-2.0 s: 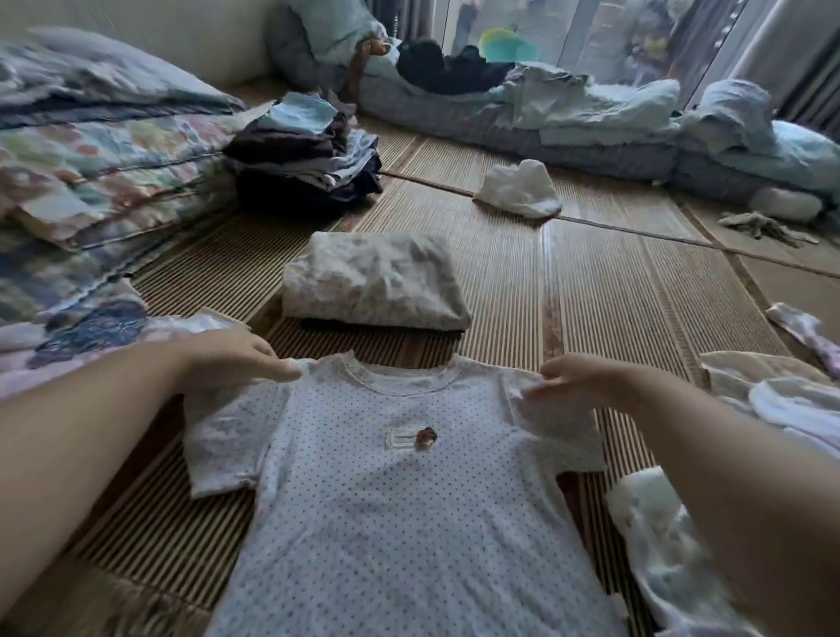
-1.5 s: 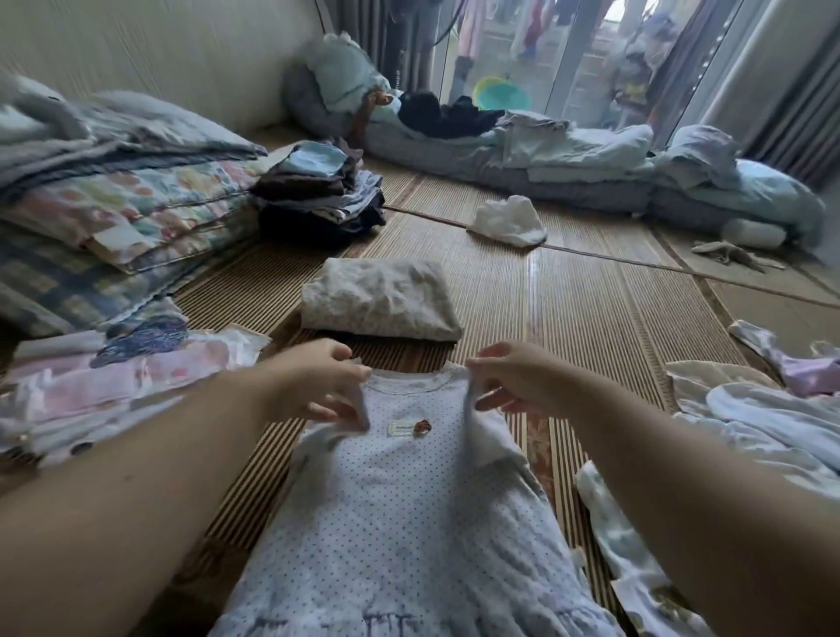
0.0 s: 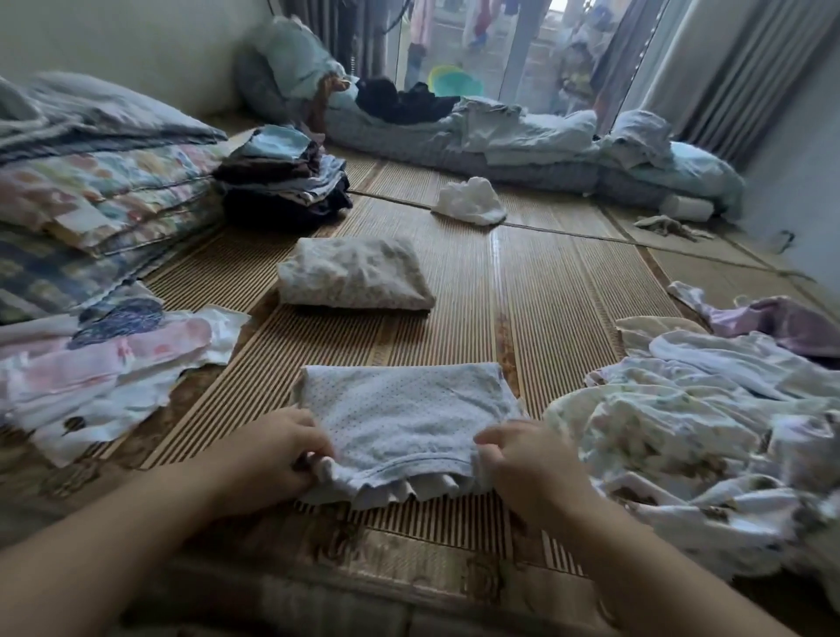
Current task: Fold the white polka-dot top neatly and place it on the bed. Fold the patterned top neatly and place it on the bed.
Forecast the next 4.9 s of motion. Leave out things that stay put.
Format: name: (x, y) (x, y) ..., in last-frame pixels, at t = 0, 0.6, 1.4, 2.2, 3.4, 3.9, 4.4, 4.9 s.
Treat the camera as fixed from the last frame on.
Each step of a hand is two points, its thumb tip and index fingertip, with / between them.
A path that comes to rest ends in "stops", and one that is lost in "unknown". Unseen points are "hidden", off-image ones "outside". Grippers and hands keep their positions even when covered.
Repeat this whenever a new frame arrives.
white polka-dot top: (404, 431) (399, 428) (414, 449) (420, 427) (350, 259) (338, 252) stops
floral long-sleeved top: (650, 433) (650, 433) (650, 433) (650, 433) (650, 433) (650, 433) (650, 433) (664, 425)
left hand: (325, 474)/(340, 465) (483, 532)/(489, 532) (343, 480)/(364, 475) (380, 416)/(378, 353) (326, 268)/(322, 239) (435, 302)/(445, 256) (654, 514)/(645, 443) (636, 436)/(624, 364)
right hand: (479, 441)/(481, 470) (471, 416)/(439, 401) (473, 512)/(477, 528) (436, 426)/(467, 405) (368, 268)/(375, 235) (455, 309)/(466, 250) (692, 483)/(698, 412) (707, 473)/(732, 420)

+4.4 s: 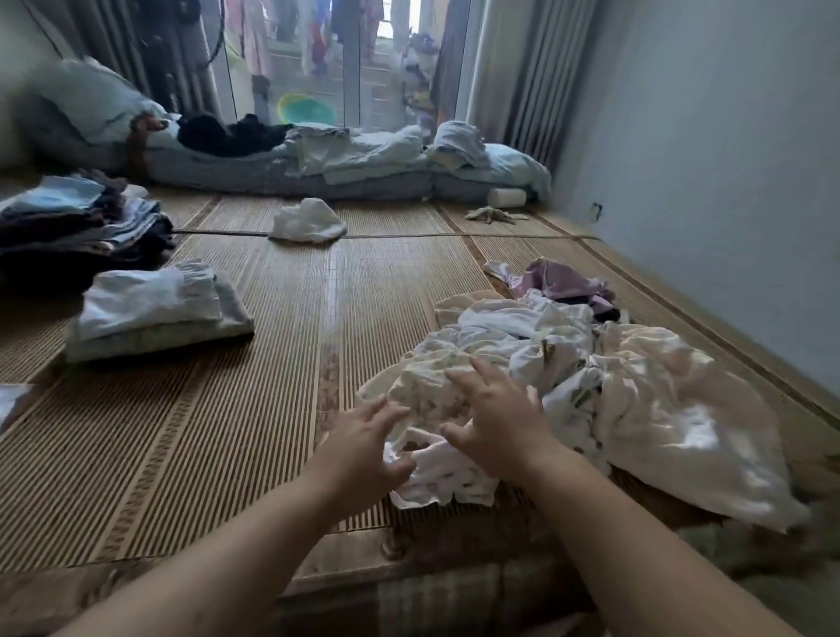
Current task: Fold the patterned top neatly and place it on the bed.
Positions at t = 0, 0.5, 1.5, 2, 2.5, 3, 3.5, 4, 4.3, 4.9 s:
floral long-sleeved top: (423, 387) (446, 385) (314, 224) (274, 314) (228, 360) (314, 391) (339, 397) (305, 356) (293, 339) (298, 335)
left hand: (416, 456)/(412, 400) (422, 397)/(407, 339) (153, 114)/(128, 124) (130, 100)/(166, 104) (162, 173)/(201, 153) (305, 253)/(309, 218) (170, 261)/(163, 277) (101, 113)/(114, 111) (111, 110)/(117, 133) (98, 112)/(79, 74)
right hand: (436, 421)/(440, 363) (471, 411)/(491, 363) (468, 11)/(438, 21) (324, 167)/(338, 121) (269, 249)/(287, 273) (288, 125)/(288, 150) (357, 215)/(333, 174) (385, 152)/(296, 68) (375, 100)/(381, 126) (299, 54)/(338, 63)

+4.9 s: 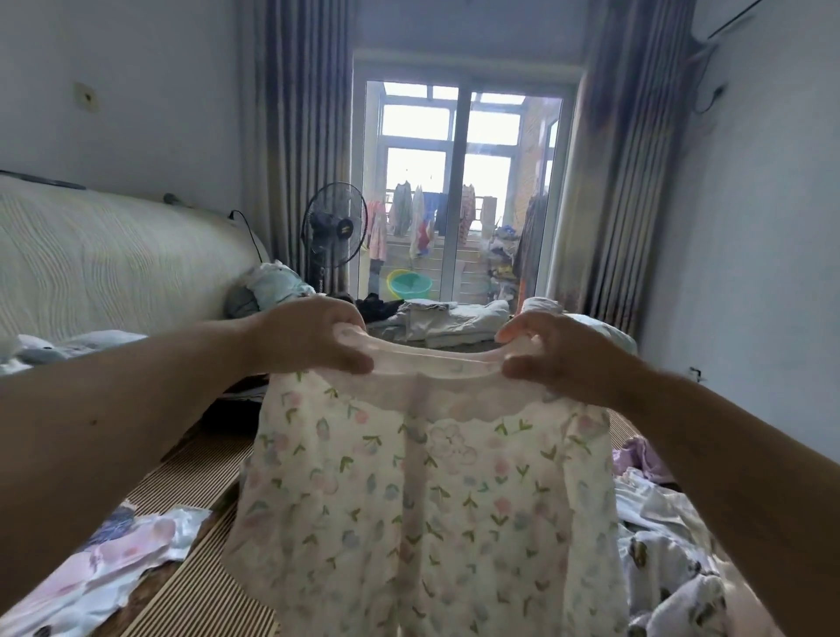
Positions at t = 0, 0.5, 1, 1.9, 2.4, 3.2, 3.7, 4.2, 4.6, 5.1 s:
floral long-sleeved top: (433, 499) (412, 508) (397, 506) (378, 604) (376, 616) (373, 621) (376, 609) (378, 544) (370, 610) (359, 604)
left hand: (369, 366)/(363, 347) (282, 375)/(268, 383) (255, 365)/(250, 377) (298, 498)/(285, 508) unknown
right hand: (487, 357)/(495, 342) (541, 383)/(547, 404) (542, 367)/(541, 380) (447, 496)/(460, 499) (548, 573)/(552, 562) (392, 507)/(387, 522) (438, 528)/(456, 510) (459, 454)/(461, 454) outside/(470, 632) (403, 577)/(438, 578)

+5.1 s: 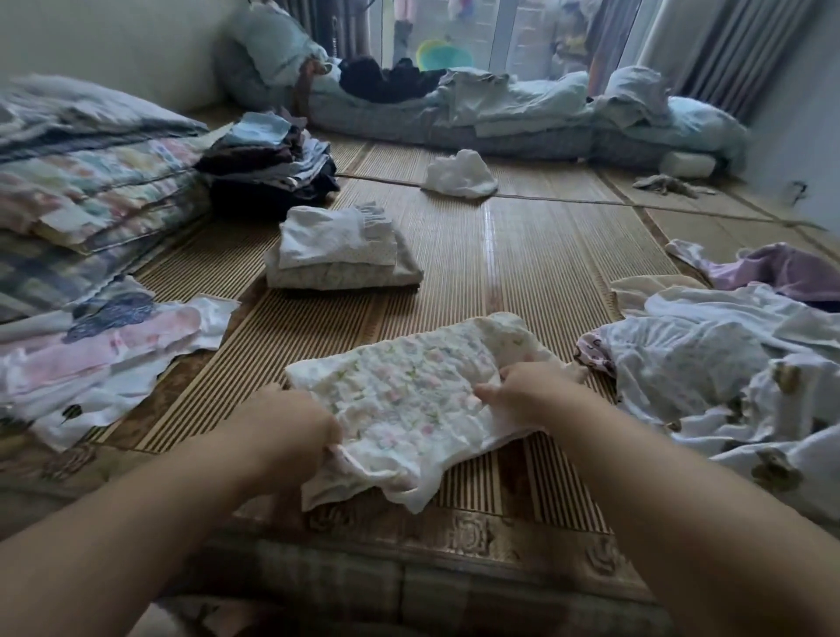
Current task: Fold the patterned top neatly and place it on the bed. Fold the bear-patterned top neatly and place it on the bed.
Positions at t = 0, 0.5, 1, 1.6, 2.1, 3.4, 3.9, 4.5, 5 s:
floral long-sleeved top: (420, 405) (446, 388) (444, 387) (423, 406) (421, 410) (329, 221) (347, 234) stops
left hand: (329, 446)/(332, 446) (449, 478)/(464, 446) (356, 445)/(377, 446) (354, 319)/(344, 332) (392, 423)/(354, 335) (320, 229)/(310, 208) (344, 226)/(318, 183) (605, 435)/(612, 352) (687, 472)/(665, 472)
right hand: (470, 383)/(504, 384) (475, 370)/(475, 351) (488, 459)/(468, 455) (486, 331)/(488, 335) (461, 393)/(477, 359) (360, 215)/(350, 203) (345, 213)/(377, 175) (614, 432)/(629, 354) (763, 464)/(728, 444)

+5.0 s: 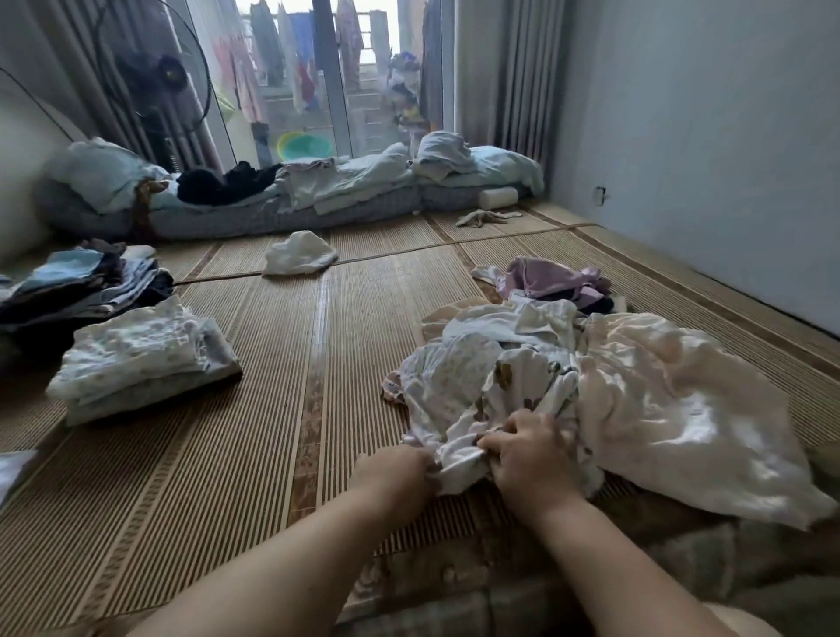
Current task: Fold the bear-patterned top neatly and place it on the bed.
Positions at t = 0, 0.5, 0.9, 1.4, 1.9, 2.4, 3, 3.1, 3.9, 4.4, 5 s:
bear-patterned top: (512, 407) (371, 306) (178, 270) (177, 391) (242, 433) (191, 384) (143, 470) (88, 462) (13, 428) (88, 381) (192, 469)
left hand: (444, 474)/(435, 479) (231, 121)/(239, 158) outside (52, 294)/(52, 308) (220, 419)/(250, 397) (83, 262)/(111, 305) (176, 202)/(122, 240) (148, 174)/(91, 205) outside unknown
right hand: (487, 446)/(470, 438) (447, 305)/(461, 308) (372, 220)/(366, 224) (249, 164)/(239, 184) (202, 186)/(185, 170) (231, 141)/(196, 124) (166, 328)/(204, 342) (219, 333)/(235, 354) (133, 239)/(225, 274) (283, 161)/(271, 193) (284, 326)/(290, 333)

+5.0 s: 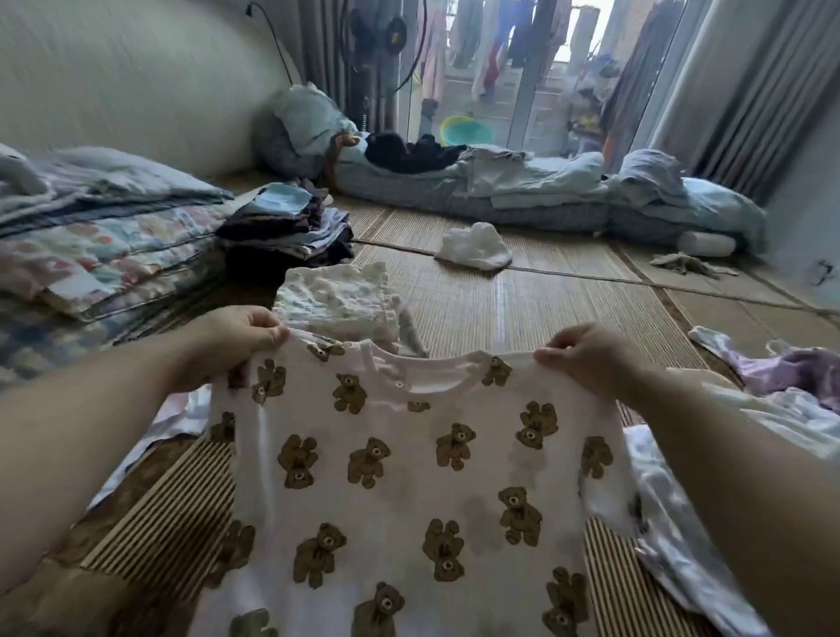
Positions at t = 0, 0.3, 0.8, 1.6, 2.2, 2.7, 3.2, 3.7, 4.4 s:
bear-patterned top: (413, 493) (399, 503) (392, 533) (386, 563) (396, 537) (426, 480) (415, 522) (435, 503) (432, 561)
left hand: (292, 337)/(285, 348) (316, 374)/(298, 382) (224, 437)/(219, 435) (343, 420)/(341, 418) (350, 383)/(347, 386) (352, 386)/(362, 339) (319, 569)/(341, 553) (484, 636)/(498, 597) (348, 594)/(357, 604)
right hand: (531, 349)/(537, 360) (488, 384)/(512, 406) (564, 438)/(573, 446) (480, 410)/(477, 421) (481, 399)/(488, 400) (540, 400)/(546, 359) (474, 526)/(474, 531) (506, 459)/(468, 440) outside

